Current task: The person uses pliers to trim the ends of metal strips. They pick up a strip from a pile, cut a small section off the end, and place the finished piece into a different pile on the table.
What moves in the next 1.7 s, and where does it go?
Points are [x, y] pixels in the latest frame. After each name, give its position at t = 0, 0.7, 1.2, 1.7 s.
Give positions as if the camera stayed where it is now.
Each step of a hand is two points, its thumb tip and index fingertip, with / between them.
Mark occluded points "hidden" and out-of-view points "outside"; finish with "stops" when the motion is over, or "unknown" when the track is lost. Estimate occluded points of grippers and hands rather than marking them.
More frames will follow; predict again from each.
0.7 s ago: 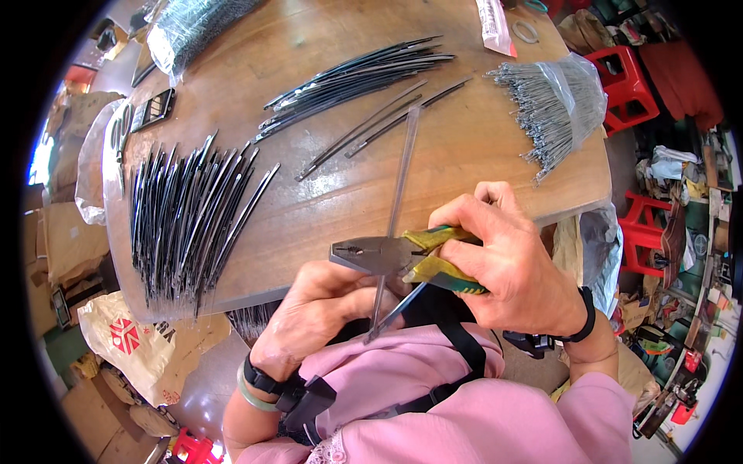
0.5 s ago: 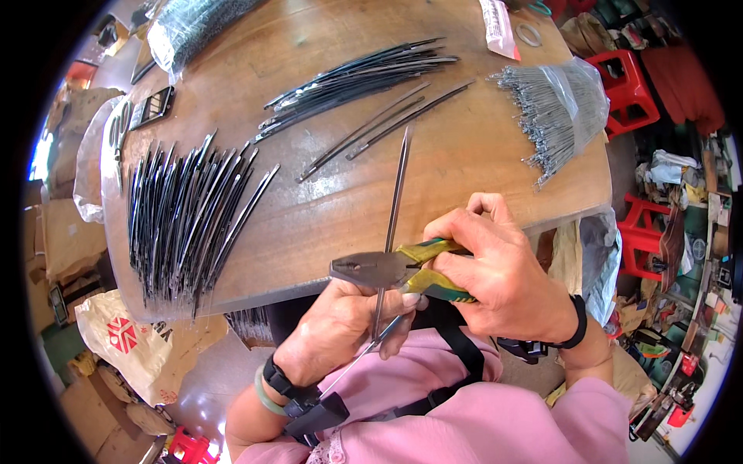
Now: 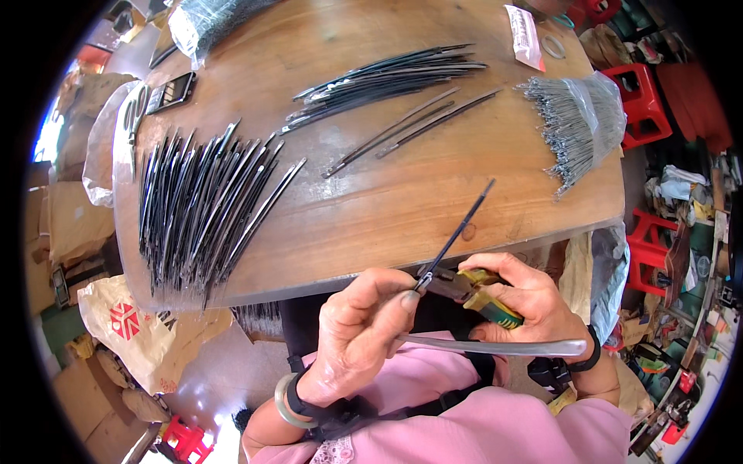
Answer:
yellow-green handled pliers: [467, 291] [554, 155] [639, 209] [619, 206]
hinged dark metal strip: [427, 281] [263, 178] hidden hidden
hinged dark metal strip: [387, 133] [387, 133] [388, 140] [358, 150]
left hand: [408, 295]/[415, 288] [239, 227]/[238, 223] [353, 194]/[350, 178] [307, 196]/[306, 195]
right hand: [475, 335]/[473, 297] [550, 199]/[551, 175] [592, 216]/[612, 201] [600, 230]/[599, 221]

